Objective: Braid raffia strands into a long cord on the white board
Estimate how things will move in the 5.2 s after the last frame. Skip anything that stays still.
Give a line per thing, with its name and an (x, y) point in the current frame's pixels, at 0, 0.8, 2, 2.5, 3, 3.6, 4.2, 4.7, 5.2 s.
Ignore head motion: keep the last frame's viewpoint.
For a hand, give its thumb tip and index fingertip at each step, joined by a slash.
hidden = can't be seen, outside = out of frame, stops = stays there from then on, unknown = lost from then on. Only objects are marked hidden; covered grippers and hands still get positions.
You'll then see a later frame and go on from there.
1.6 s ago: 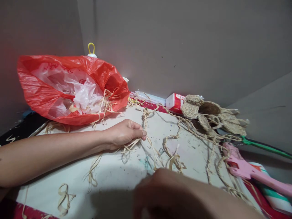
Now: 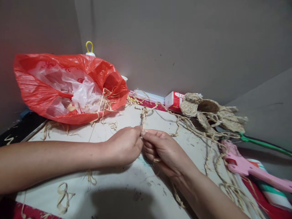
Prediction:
left hand: (139, 142)/(143, 145) (136, 128)/(129, 131) (138, 132)/(139, 142) (145, 139)/(140, 141) (144, 137)/(138, 141) (148, 135)/(139, 139) (150, 138)/(143, 144) (149, 141)/(144, 145) (148, 141)/(142, 145)
right hand: (139, 131)/(152, 144) (144, 134)/(147, 142) (141, 136)/(145, 146) (141, 140)/(144, 147) (141, 139)/(144, 150) (141, 148)/(137, 148) (153, 143)/(169, 166) (176, 142)/(178, 149) (190, 139)/(190, 147)

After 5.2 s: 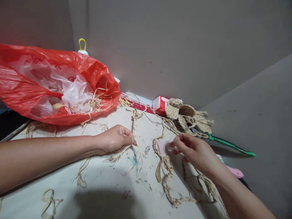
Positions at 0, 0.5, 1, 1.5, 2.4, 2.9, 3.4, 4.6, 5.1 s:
thin raffia strand: hidden (168, 163) (180, 164) (167, 162) (144, 157) hidden hidden hidden hidden
right hand: (172, 139)/(172, 146) (166, 148)/(167, 152) (176, 144)/(172, 140) (205, 102)/(213, 106) (133, 136)/(137, 147) (132, 142)/(132, 149) (134, 140)/(146, 151) (131, 140)/(136, 148) (132, 142)/(133, 150)

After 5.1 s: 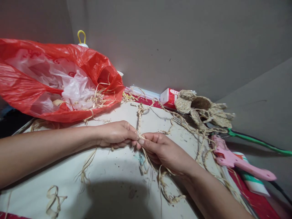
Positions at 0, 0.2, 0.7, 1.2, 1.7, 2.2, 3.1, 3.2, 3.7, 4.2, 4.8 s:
left hand: (144, 140)/(140, 148) (141, 139)/(137, 146) (141, 138)/(133, 146) (137, 140)/(132, 147) (137, 138)/(132, 146) (136, 133)/(131, 138) (147, 137)/(137, 145) (148, 138)/(142, 148) (140, 140)/(142, 149) (137, 149)/(140, 148) (136, 127)/(138, 133)
right hand: (137, 138)/(139, 148) (138, 144)/(142, 150) (139, 140)/(140, 146) (136, 140)/(142, 148) (137, 142)/(135, 157) (133, 152)/(126, 136) (139, 133)/(148, 148) (140, 134)/(148, 149) (140, 134)/(145, 146) (136, 136)/(149, 150) (139, 134)/(140, 144)

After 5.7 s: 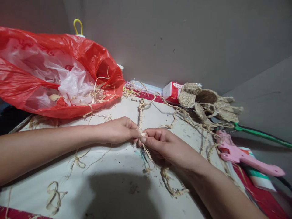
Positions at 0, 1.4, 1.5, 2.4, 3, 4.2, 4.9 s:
raffia braid with loose working ends: (141, 127) (142, 124) (141, 124) (151, 119) (146, 121) (142, 121) (140, 123)
left hand: (141, 137)/(139, 146) (144, 136)/(139, 142) (144, 136)/(140, 143) (161, 137)/(145, 144) (155, 130)/(140, 137) (147, 131)/(142, 136) (139, 148)/(143, 147)
right hand: (136, 139)/(142, 145) (138, 148)/(137, 152) (139, 151)/(134, 154) (140, 121)/(140, 134) (143, 129)/(153, 143) (143, 128)/(155, 142) (135, 132)/(147, 150)

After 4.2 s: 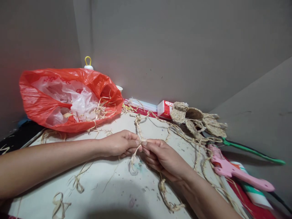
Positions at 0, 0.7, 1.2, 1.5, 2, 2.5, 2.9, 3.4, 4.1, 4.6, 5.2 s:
raffia braid with loose working ends: (139, 136) (138, 138) (138, 138) (138, 139) (136, 140) (136, 141) (137, 141) (138, 140) (138, 139) (142, 138) (141, 139)
left hand: (143, 144)/(139, 149) (137, 160)/(141, 160) (137, 139)/(136, 145) (140, 146)/(139, 157) (138, 147)/(134, 153) (135, 150)/(133, 155) (139, 152)/(134, 156) (142, 153)/(137, 155) (142, 155)/(141, 161) (134, 141)/(130, 144) (101, 125)/(103, 128)
right hand: (140, 142)/(151, 155) (133, 145)/(144, 162) (136, 143)/(139, 153) (136, 146)/(139, 156) (135, 148)/(138, 158) (139, 151)/(145, 162) (135, 161)/(136, 171) unknown

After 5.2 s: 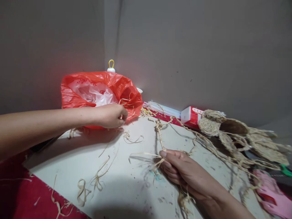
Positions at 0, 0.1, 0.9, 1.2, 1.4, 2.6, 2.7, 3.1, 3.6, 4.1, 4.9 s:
curled raffia strand: (131, 141) (133, 141) (138, 138) (132, 137) (123, 132) (151, 156) (153, 156) (148, 167) hidden hidden hidden
left hand: (121, 125)/(123, 128) (125, 133)/(127, 136) (142, 135)/(140, 136) (139, 131)/(138, 132) (139, 125)/(137, 128) (154, 151)/(152, 153) (154, 150)/(153, 153) (154, 154)/(153, 155) (153, 153)/(151, 155) (158, 155)/(154, 155) (154, 157)/(152, 161)
right hand: (158, 150)/(171, 168) (158, 150)/(170, 168) (158, 151)/(170, 168) (158, 151)/(170, 168) (158, 151)/(171, 168) (159, 149)/(170, 168) (158, 149)/(168, 168) (158, 149)/(164, 167) (157, 149)/(162, 167) (155, 149)/(163, 166) (153, 155)/(161, 169)

